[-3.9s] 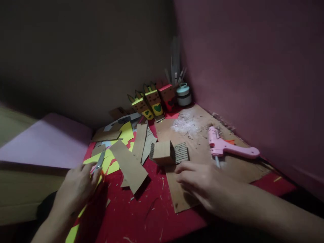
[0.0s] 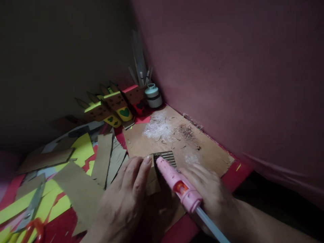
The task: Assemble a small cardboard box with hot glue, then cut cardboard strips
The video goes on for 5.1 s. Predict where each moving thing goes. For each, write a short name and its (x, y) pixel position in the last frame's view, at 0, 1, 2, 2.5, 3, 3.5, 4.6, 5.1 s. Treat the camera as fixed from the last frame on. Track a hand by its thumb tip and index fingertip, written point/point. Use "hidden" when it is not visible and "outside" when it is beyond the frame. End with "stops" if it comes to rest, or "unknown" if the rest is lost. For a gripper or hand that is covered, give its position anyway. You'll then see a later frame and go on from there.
pink hot glue gun: (180, 186) (193, 183) (200, 181) (199, 186) (197, 183) (199, 188) (203, 192) (204, 195)
small brown cardboard box: (152, 175) (152, 174) (152, 174) (151, 177) (150, 178) (150, 178) (148, 178) (147, 180)
left hand: (137, 183)/(147, 161) (135, 182)/(149, 157) (135, 180)/(148, 156) (141, 179)/(147, 156) (135, 181)/(149, 156) (139, 180)/(149, 155) (138, 181)/(147, 154) (136, 181)/(145, 155)
right hand: (183, 195)/(179, 188) (197, 190)/(185, 171) (202, 189)/(194, 168) (201, 198)/(190, 174) (198, 192)/(187, 172) (201, 198)/(188, 177) (204, 208)/(193, 185) (201, 207)/(188, 180)

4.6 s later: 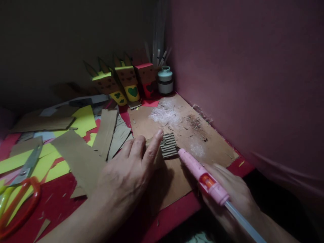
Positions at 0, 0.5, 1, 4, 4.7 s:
pink hot glue gun: (205, 178) (207, 181) (207, 182) hidden (193, 192)

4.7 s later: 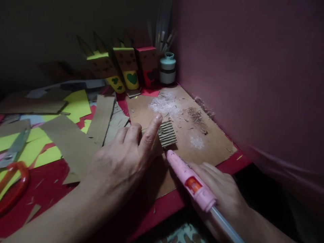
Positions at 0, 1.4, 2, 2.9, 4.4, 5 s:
pink hot glue gun: (192, 182) (190, 184) (189, 184) (192, 185) (206, 120) (206, 120)
small brown cardboard box: (157, 142) (159, 142) (159, 141) (159, 142) (149, 143) (152, 139)
left hand: (141, 144)/(159, 117) (140, 147)/(158, 118) (142, 147)/(159, 118) (146, 147)/(159, 119) (145, 156)/(149, 115) (155, 153)/(150, 115)
right hand: (195, 192)/(185, 167) (196, 194)/(180, 168) (193, 194)/(180, 177) (197, 195)/(181, 171) (193, 134)/(183, 117) (170, 163)/(161, 117)

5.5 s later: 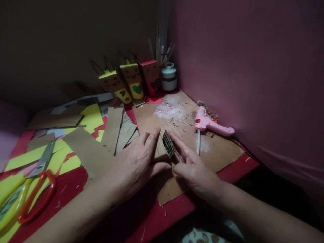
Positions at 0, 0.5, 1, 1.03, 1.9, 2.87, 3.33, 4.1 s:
left hand: (166, 159)/(161, 130) (169, 158)/(164, 129) (167, 154)/(161, 136) (167, 154)/(161, 135) (169, 155)/(162, 137) (167, 153)/(161, 131) (167, 154)/(160, 133) (168, 151)/(168, 137)
right hand: (173, 168)/(166, 129) (172, 163)/(164, 132) (171, 160)/(162, 134) (171, 160)/(162, 134) (171, 162)/(164, 136) (171, 167)/(164, 136) (164, 147)/(159, 135) (165, 152)/(158, 137)

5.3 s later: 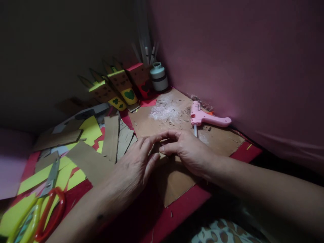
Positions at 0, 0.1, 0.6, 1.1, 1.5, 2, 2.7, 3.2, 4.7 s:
small brown cardboard box: (156, 150) (156, 149) (157, 150) (158, 151) (157, 151) (150, 156) (143, 154) (127, 135) (140, 136)
left hand: (161, 153)/(164, 140) (161, 153)/(165, 139) (161, 154)/(164, 141) (163, 154)/(166, 142) (162, 154)/(166, 141) (153, 169)/(152, 134) (122, 196)/(124, 130) (116, 154)/(110, 133) (127, 155)/(132, 147)
right hand: (161, 152)/(153, 140) (162, 153)/(153, 141) (166, 157)/(154, 141) (170, 163)/(151, 142) (168, 163)/(150, 141) (163, 159)/(155, 139) (146, 131)/(144, 134) (130, 121)/(122, 121) (146, 121)/(137, 125)

